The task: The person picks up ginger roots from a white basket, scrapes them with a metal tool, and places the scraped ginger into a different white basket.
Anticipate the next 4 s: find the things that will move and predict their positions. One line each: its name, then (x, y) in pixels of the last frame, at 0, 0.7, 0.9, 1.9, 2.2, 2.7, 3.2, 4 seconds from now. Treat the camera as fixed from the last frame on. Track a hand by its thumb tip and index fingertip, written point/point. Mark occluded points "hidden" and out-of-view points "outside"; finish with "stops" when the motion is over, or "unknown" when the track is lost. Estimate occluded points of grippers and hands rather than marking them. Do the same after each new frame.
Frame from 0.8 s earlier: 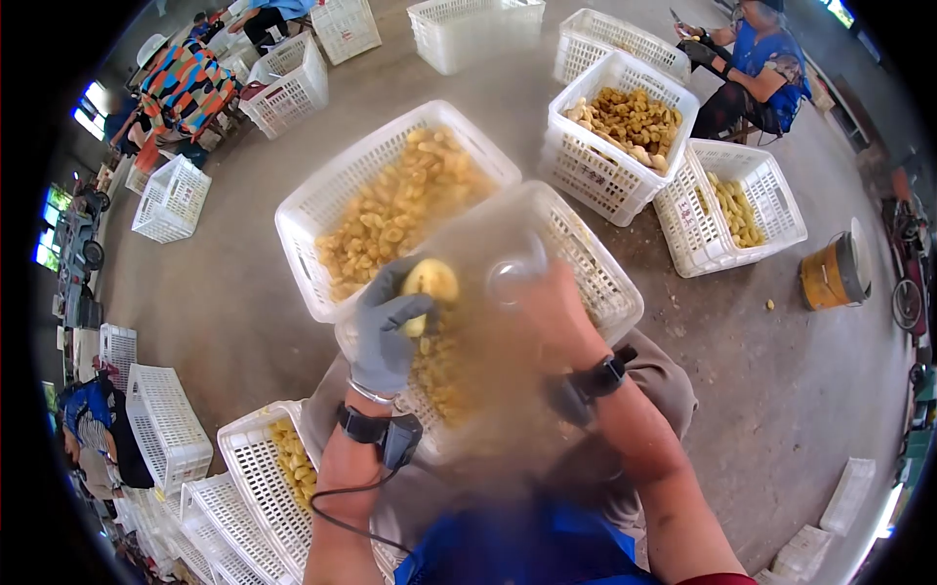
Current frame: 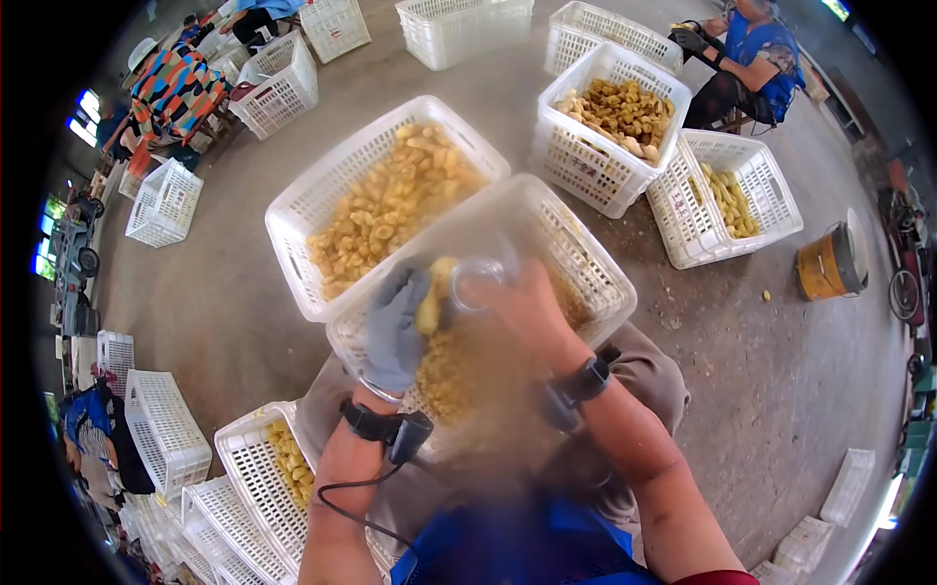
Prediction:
yellow ginger root: (435, 294) (435, 286) (436, 297) (396, 265) (409, 278) (431, 284) (393, 272) (419, 277)
metal ring scraper: (479, 285) (497, 275) (495, 276) (475, 301) (485, 277) (473, 283) (471, 275) (470, 285)
left hand: (418, 272)/(438, 263) (415, 273)/(422, 256) (414, 274)/(431, 265) (376, 252)/(378, 233) (386, 258)/(394, 245) (416, 272)/(420, 253) (372, 257)/(378, 238) (399, 256)/(415, 238)
right hand: (467, 276)/(465, 277) (481, 282)/(484, 278) (485, 267)/(480, 263) (464, 300)/(459, 302) (475, 282)/(467, 279) (459, 290)/(454, 292) (449, 310)/(452, 296) (461, 282)/(457, 280)

